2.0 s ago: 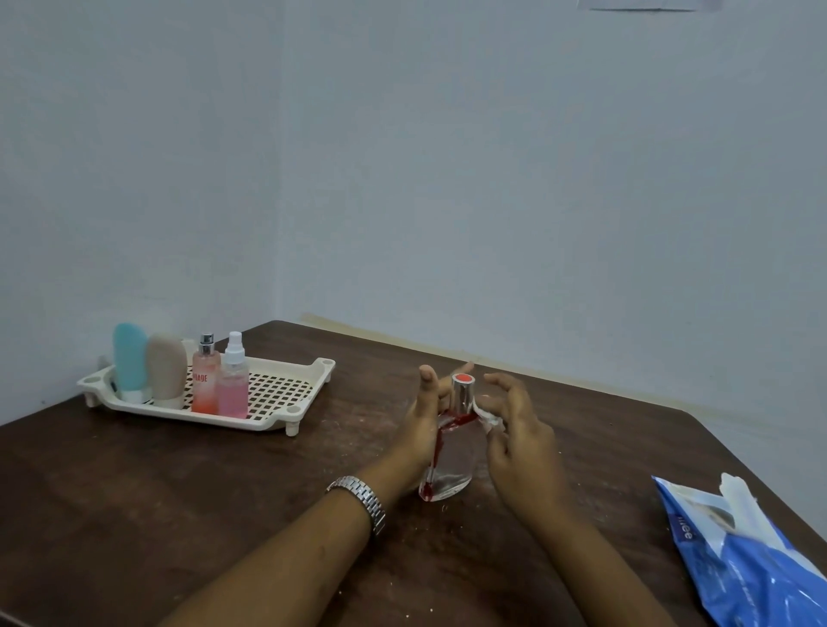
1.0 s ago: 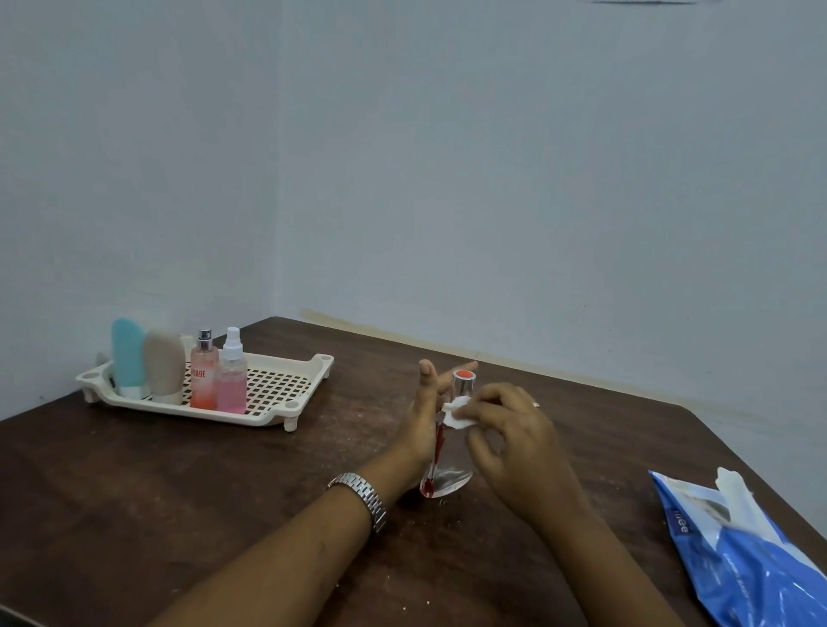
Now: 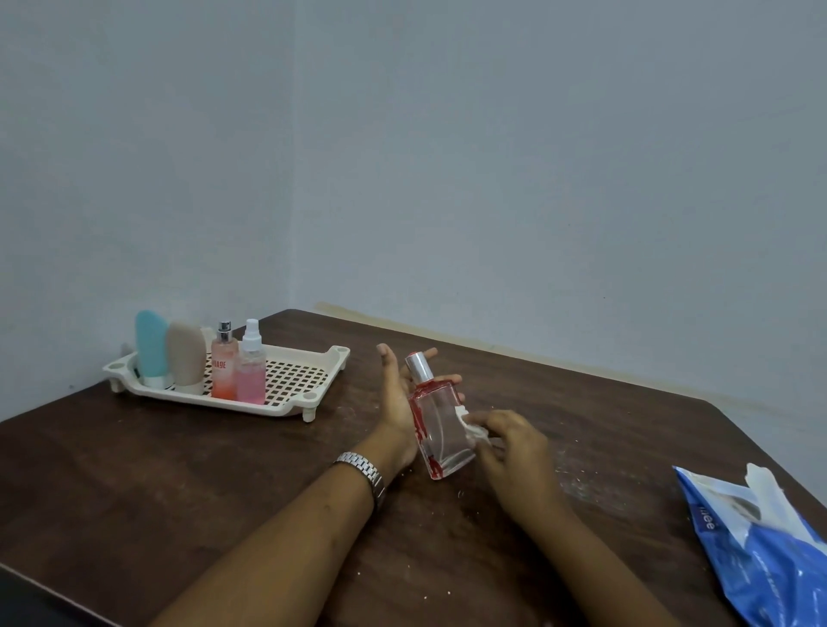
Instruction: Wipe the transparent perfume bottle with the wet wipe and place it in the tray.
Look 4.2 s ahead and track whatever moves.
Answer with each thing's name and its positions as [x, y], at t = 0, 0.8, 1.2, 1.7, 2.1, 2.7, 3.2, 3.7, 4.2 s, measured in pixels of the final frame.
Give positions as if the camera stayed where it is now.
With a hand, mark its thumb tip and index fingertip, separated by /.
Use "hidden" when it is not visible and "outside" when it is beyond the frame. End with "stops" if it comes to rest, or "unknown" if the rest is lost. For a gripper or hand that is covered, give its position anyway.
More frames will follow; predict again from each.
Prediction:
transparent perfume bottle with red trim: [439, 424] [435, 422] [427, 392] [439, 402] [448, 426] [462, 439] stops
white wet wipe: [473, 428] [468, 455] [461, 436] [493, 422] [485, 428] [502, 405] [493, 385] [480, 391] [480, 374]
left hand: [386, 344]/[444, 352] [383, 339]/[434, 369] [355, 326]/[413, 343] [370, 322]/[423, 338] [437, 331]/[477, 371] [460, 359]/[486, 348] [465, 357]/[501, 362] [465, 349]/[495, 358] [474, 360]/[502, 399]
right hand: [474, 433]/[462, 409] [465, 464]/[465, 457] [454, 433]/[458, 425] [488, 422]/[490, 412] [489, 419]/[480, 409] [503, 395]/[494, 384] [500, 388]/[492, 355] [488, 401]/[466, 377] [470, 361]/[458, 365]

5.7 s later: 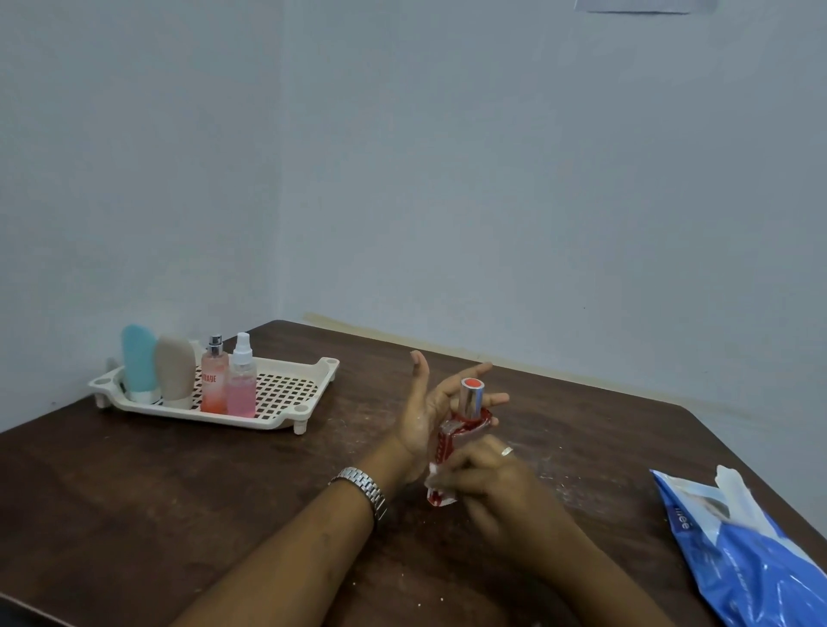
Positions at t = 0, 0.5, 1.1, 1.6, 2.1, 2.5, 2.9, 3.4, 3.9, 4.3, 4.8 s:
transparent perfume bottle with red trim: [461, 433] [458, 453] [460, 453] [457, 451] [451, 445] [456, 445] [467, 444] [462, 427] [445, 438] [429, 429] [421, 425]
white wet wipe: [438, 486] [493, 417] [487, 481] [483, 425] [471, 425] [493, 433] [513, 420] [444, 438] [476, 439] [434, 463] [430, 476]
left hand: [417, 353]/[490, 368] [449, 362]/[493, 371] [451, 372]/[497, 387] [452, 365]/[493, 381] [441, 364]/[462, 367] [414, 353]/[457, 354] [440, 358]/[475, 384] [437, 358]/[491, 390] [426, 357]/[461, 371] [384, 352]/[439, 369] [363, 356]/[427, 398]
right hand: [456, 482]/[424, 479] [496, 418]/[488, 399] [490, 457]/[472, 446] [482, 423]/[480, 406] [465, 428]/[465, 405] [472, 448]/[482, 412] [501, 429]/[507, 408] [447, 462]/[430, 433] [474, 445]/[471, 430] [453, 465]/[430, 457] [446, 490]/[427, 488]

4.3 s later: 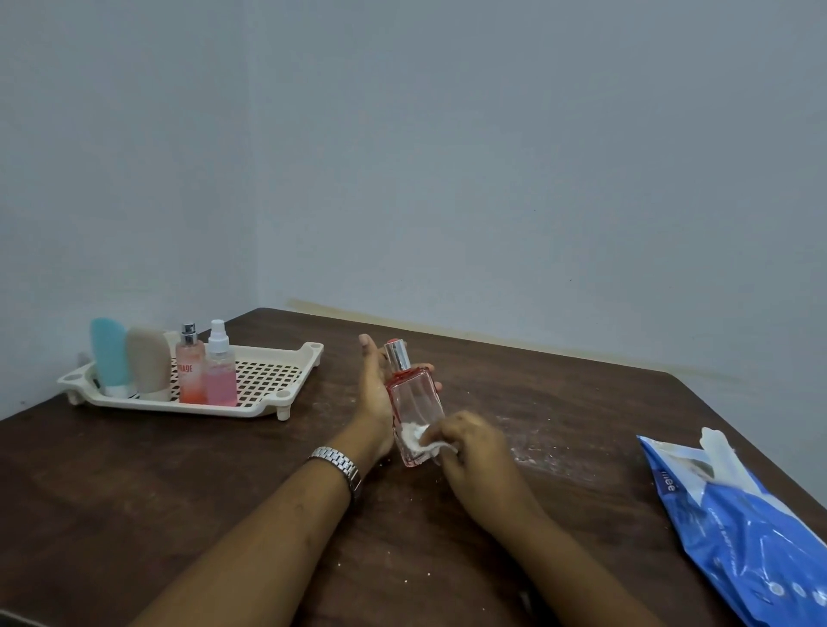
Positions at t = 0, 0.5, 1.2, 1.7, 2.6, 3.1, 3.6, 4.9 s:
transparent perfume bottle with red trim: [415, 407] [406, 404] [398, 380] [413, 385] [453, 420] [458, 432] stops
white wet wipe: [420, 441] [416, 454] [421, 435] [459, 414] [488, 411] [492, 415] [483, 451] [515, 386]
left hand: [364, 332]/[423, 347] [342, 336]/[411, 377] [333, 314]/[397, 338] [344, 315]/[417, 345] [456, 341]/[460, 358] [467, 358]/[466, 349] [459, 354]/[461, 352] [446, 353]/[461, 343]
right hand: [440, 442]/[416, 436] [433, 467]/[413, 466] [414, 450]/[423, 441] [448, 423]/[454, 414] [485, 399]/[482, 390] [492, 400]/[486, 378] [486, 439]/[475, 453] [523, 390]/[505, 378]

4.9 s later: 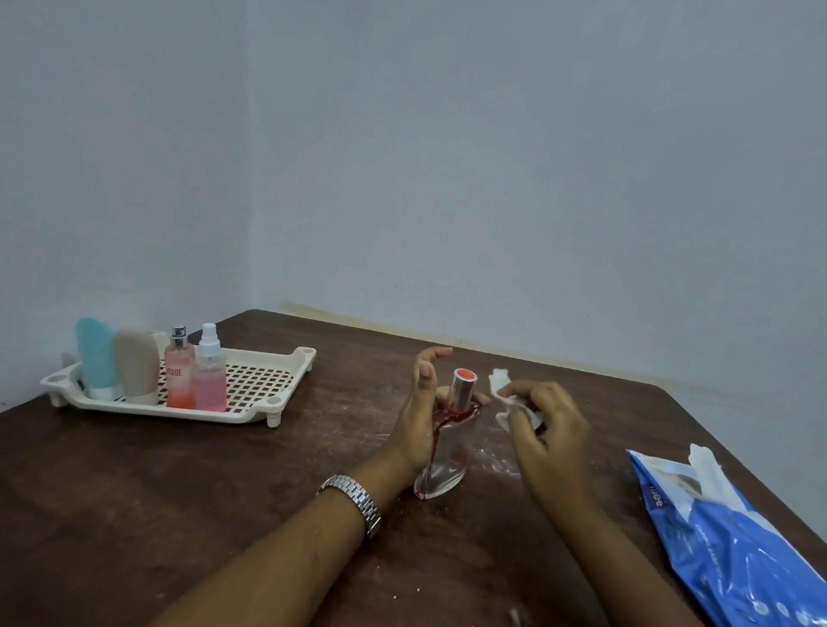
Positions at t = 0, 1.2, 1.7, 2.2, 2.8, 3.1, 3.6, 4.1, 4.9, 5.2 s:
transparent perfume bottle with red trim: [450, 445] [441, 461] [448, 446] [448, 444] [448, 445] [434, 437] [434, 440] [440, 440] [439, 440] [429, 441]
white wet wipe: [509, 399] [452, 388] [484, 406] [483, 379] [476, 405] [452, 402] [445, 406] [466, 399] [476, 427] [426, 403]
left hand: [442, 365]/[456, 354] [454, 361]/[454, 354] [439, 368]/[446, 355] [443, 363]/[448, 358] [442, 365]/[446, 356] [416, 363]/[427, 350] [425, 360]/[439, 354] [441, 366]/[448, 344] [441, 360]/[462, 363] [410, 341]/[468, 363]
right hand: [517, 403]/[499, 391] [448, 371]/[458, 387] [476, 388]/[462, 395] [459, 357]/[449, 356] [478, 376]/[451, 385] [448, 400]/[450, 391] [451, 411]/[440, 405] [469, 398]/[453, 380] [483, 417]/[473, 428] [447, 408]/[435, 396]

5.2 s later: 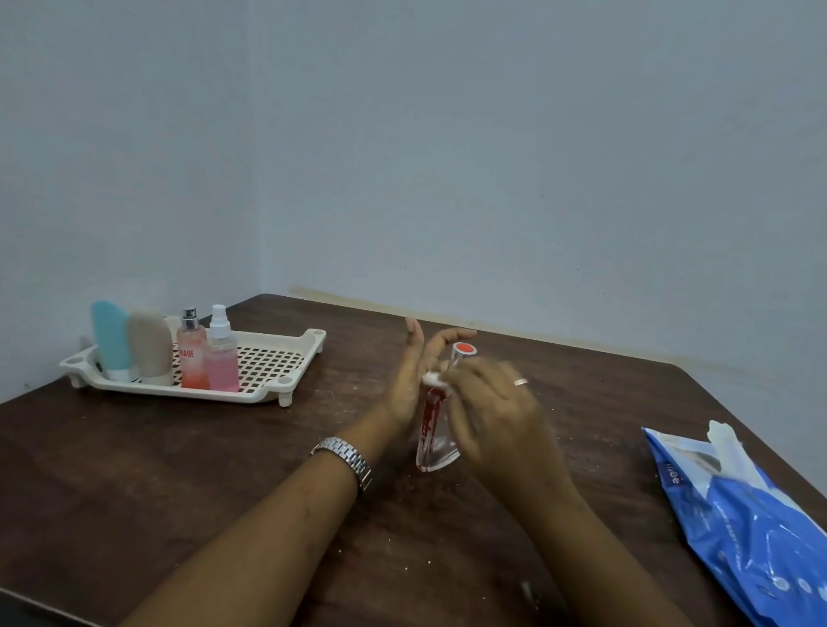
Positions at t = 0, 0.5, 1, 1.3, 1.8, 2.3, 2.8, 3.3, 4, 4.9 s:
transparent perfume bottle with red trim: [439, 419] [448, 404] [449, 413] [449, 414] [443, 416] [360, 385] [244, 417] [244, 414] [227, 426] [247, 417]
white wet wipe: [435, 380] [415, 427] [481, 436] [525, 400] [474, 372] [382, 331] [279, 353] [318, 324] [225, 367] [293, 357]
left hand: [419, 318]/[478, 341] [434, 320]/[485, 346] [446, 328]/[475, 338] [401, 325]/[422, 333] [321, 359]/[329, 358] [183, 366]/[186, 362] [232, 393]/[224, 383] [237, 392]/[237, 387] [221, 384]/[241, 378] [246, 384]/[235, 395]
right hand: [456, 385]/[445, 373] [431, 466]/[418, 463] [499, 430]/[475, 433] [534, 373]/[509, 367] [419, 358]/[441, 383] [337, 318]/[364, 351] [229, 346]/[259, 378] [299, 294]/[321, 278] [257, 391]/[222, 366] [289, 353]/[290, 362]

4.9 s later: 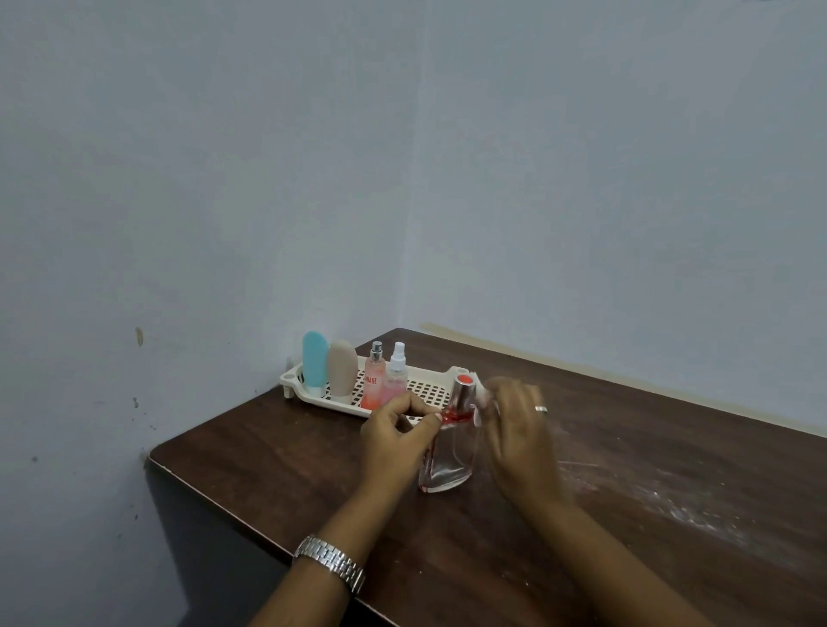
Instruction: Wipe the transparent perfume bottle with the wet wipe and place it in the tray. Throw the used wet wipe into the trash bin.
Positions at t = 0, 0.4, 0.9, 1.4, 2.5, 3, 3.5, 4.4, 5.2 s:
transparent perfume bottle with red trim: [451, 445] [452, 443] [455, 441] [452, 378] [438, 372] [451, 372] [487, 402] hidden hidden
white wet wipe: [482, 397] [483, 381] [484, 455] [472, 384] hidden [497, 385] outside outside outside
left hand: [436, 415]/[434, 424] [436, 414]/[437, 420] [437, 466]/[422, 456] [439, 401]/[430, 393] [443, 386]/[424, 394] [458, 386]/[439, 371] [812, 517]/[807, 527] outside outside
right hand: [482, 394]/[476, 401] [482, 377]/[478, 374] [481, 446]/[465, 445] [473, 377]/[451, 365] [447, 380]/[437, 378] [507, 380]/[488, 364] outside outside outside

